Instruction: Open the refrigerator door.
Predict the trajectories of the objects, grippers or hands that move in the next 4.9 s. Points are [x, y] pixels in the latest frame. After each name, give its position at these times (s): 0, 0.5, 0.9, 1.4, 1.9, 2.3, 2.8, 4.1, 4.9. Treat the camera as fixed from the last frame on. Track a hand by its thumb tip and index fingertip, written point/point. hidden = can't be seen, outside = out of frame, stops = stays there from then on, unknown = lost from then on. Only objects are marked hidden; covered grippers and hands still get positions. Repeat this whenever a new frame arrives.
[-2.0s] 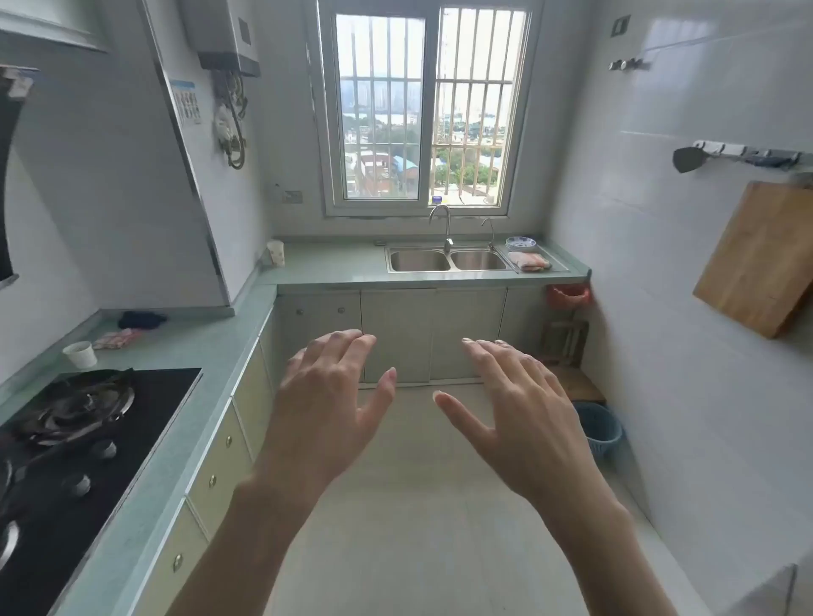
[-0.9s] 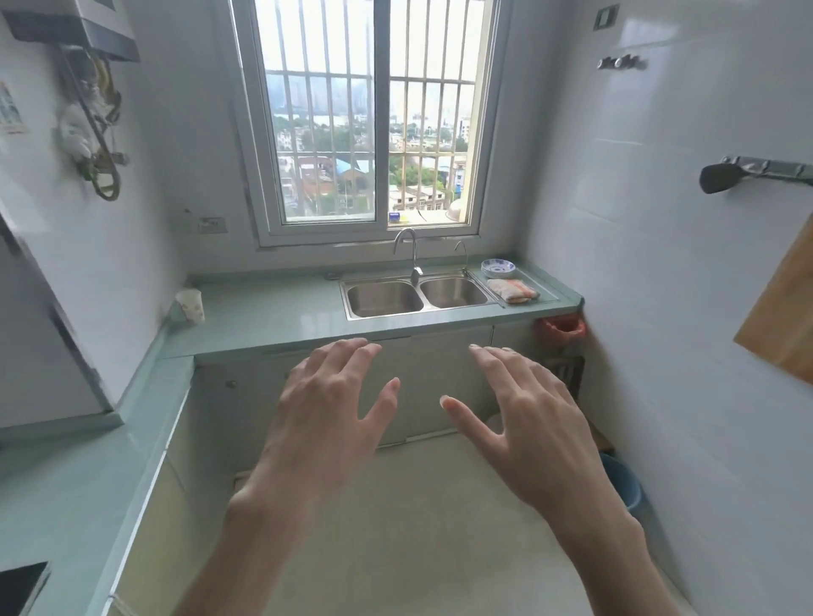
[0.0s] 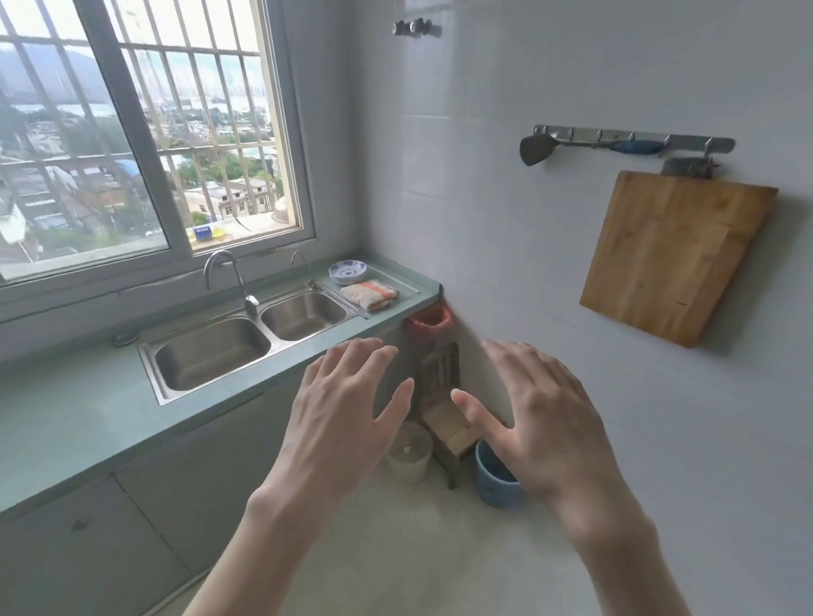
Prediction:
left hand: [407, 381]/[392, 354] [540, 313]/[531, 290] [651, 304]/[643, 290] [748, 293]/[746, 287] outside outside outside outside outside
right hand: [462, 390]/[485, 342] [596, 328]/[622, 309] [707, 327]/[748, 320] [807, 321]/outside outside outside outside outside outside

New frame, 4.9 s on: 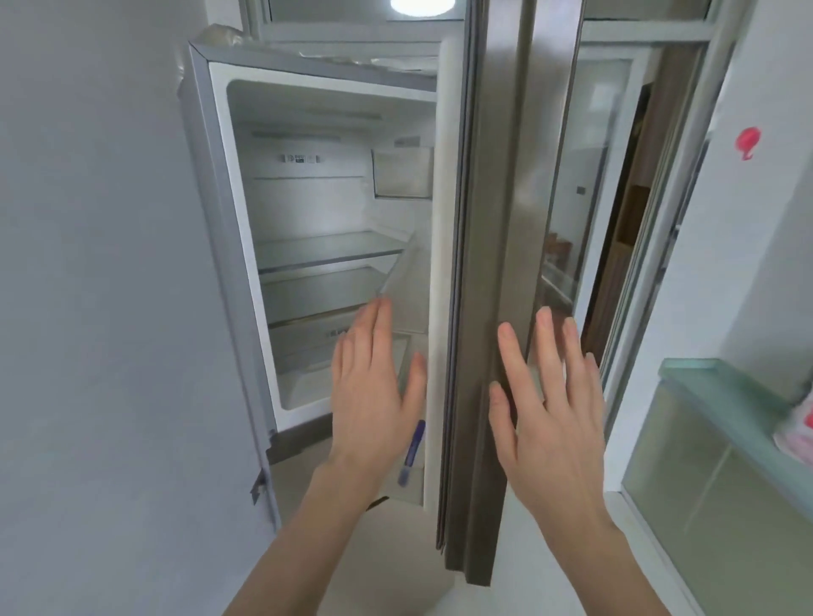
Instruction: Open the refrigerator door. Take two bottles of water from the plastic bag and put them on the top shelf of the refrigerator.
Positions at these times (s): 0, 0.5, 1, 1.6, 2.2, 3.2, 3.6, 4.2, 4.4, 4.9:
upper refrigerator door: [476, 273] [541, 271] [572, 260] [575, 245] [563, 235] [583, 305] stops
left hand: [413, 351]/[384, 302] [515, 358]/[498, 303] [590, 337]/[586, 282] [658, 314]/[647, 266] [641, 291]/[634, 251] [658, 302]/[658, 275] [722, 367]/[728, 347] outside outside outside
right hand: [502, 385]/[514, 326] [590, 372]/[623, 309] [637, 343]/[645, 298] [706, 301]/[716, 269] [695, 280]/[721, 256] [698, 335]/[732, 321] [793, 412]/outside outside outside outside

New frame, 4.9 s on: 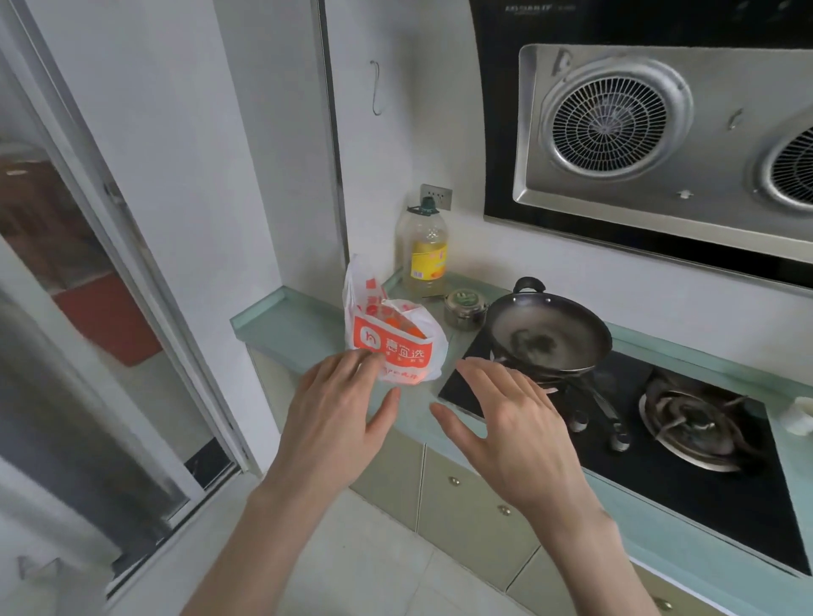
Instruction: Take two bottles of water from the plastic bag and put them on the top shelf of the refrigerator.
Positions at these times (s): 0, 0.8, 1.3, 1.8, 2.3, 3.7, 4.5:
water bottle with red and white label: hidden hidden hidden hidden hidden [361, 312] [372, 295]
clear ribbed water bottle with red cap: hidden hidden hidden hidden [380, 317] [379, 330] [396, 291]
white and red plastic bag: [395, 338] [395, 338] [391, 323] [393, 334] [391, 338] [396, 328] [398, 302]
left hand: [390, 389]/[379, 364] [366, 300]/[359, 288] [378, 284]/[379, 275] [385, 285]/[381, 279] [369, 309]/[378, 293] [369, 312]/[360, 311] [377, 287]/[373, 282]
right hand: [440, 405]/[461, 370] [375, 306]/[382, 292] [379, 300]/[379, 290] [416, 302]/[423, 286] [386, 312]/[378, 313] [367, 313]/[375, 315] [394, 281]/[401, 279]

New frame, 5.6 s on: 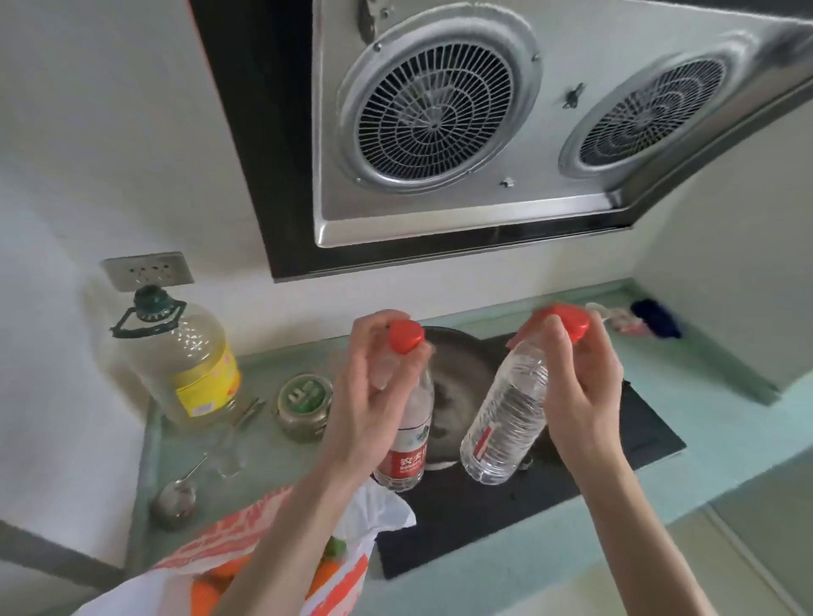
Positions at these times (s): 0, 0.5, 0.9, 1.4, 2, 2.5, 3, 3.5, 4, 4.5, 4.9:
water bottle with red and white label: [404, 413] [669, 449] outside outside outside hidden hidden hidden hidden hidden hidden
clear ribbed water bottle with red cap: [517, 400] outside outside outside hidden hidden hidden hidden hidden hidden hidden
left hand: [426, 345]/[413, 328] [741, 390]/[716, 379] outside outside outside unknown
right hand: [550, 320]/[533, 324] outside outside outside unknown

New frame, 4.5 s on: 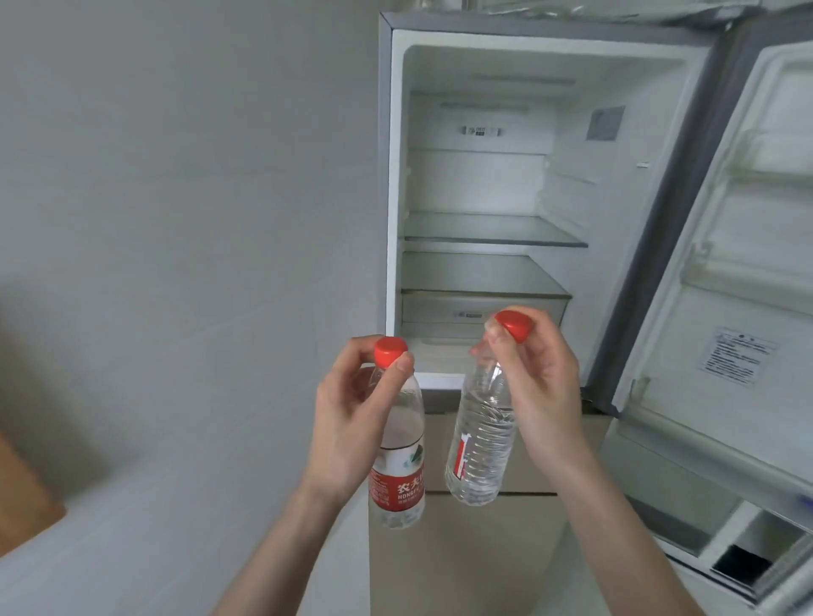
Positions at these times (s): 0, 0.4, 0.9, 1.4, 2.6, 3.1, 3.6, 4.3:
water bottle with red and white label: [396, 438] [466, 369] [488, 267] [476, 204] [457, 183] [456, 183] [462, 177] [462, 177]
clear ribbed water bottle with red cap: [486, 414] [537, 352] [551, 250] [531, 191] [490, 185] [489, 185] [494, 178] [494, 178]
left hand: [406, 356]/[402, 357] [478, 299]/[471, 302] [497, 205]/[492, 209] [484, 140]/[478, 148] [467, 130]/[463, 136] [469, 136]/[462, 134] [463, 181]/[444, 174] [474, 273]/[459, 259]
right hand: [491, 327]/[490, 323] [539, 278]/[539, 279] [557, 176]/[553, 184] [541, 117]/[538, 127] [490, 132]/[491, 138] [499, 132]/[496, 133] [510, 184]/[518, 168] [504, 273]/[519, 250]

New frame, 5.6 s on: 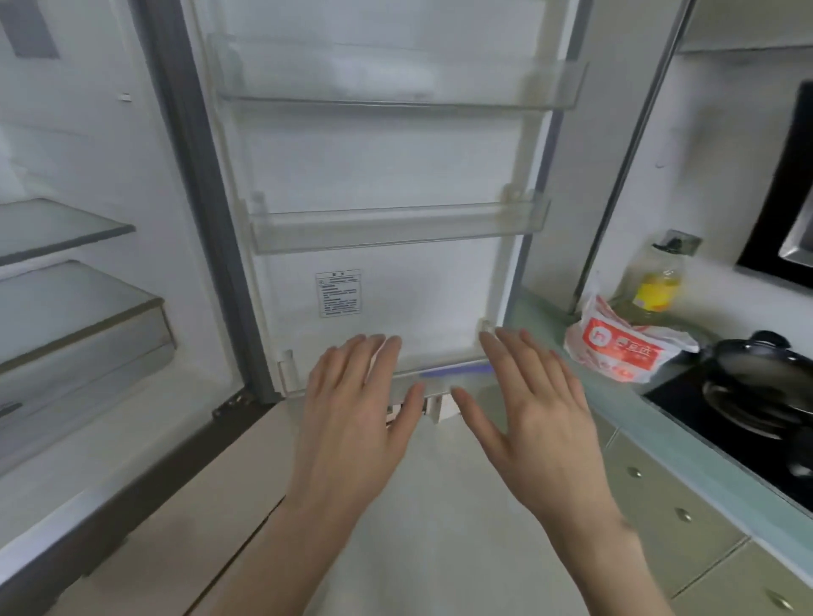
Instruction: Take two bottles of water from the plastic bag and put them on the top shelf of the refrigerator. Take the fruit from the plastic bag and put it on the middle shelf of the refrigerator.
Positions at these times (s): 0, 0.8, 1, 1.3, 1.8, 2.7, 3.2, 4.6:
left hand: [410, 380]/[390, 345] [697, 371]/[674, 342] [694, 363]/[674, 339] [671, 334]/[652, 315] [639, 288]/[623, 284] [633, 285]/[628, 283] [622, 308]/[616, 311] [617, 351]/[616, 339]
right hand: [465, 387]/[492, 338] [737, 386]/[755, 359] [748, 377]/[763, 355] [721, 351]/[735, 335] [669, 307]/[681, 296] [649, 294]/[649, 294] [637, 326]/[634, 330] [641, 353]/[645, 352]

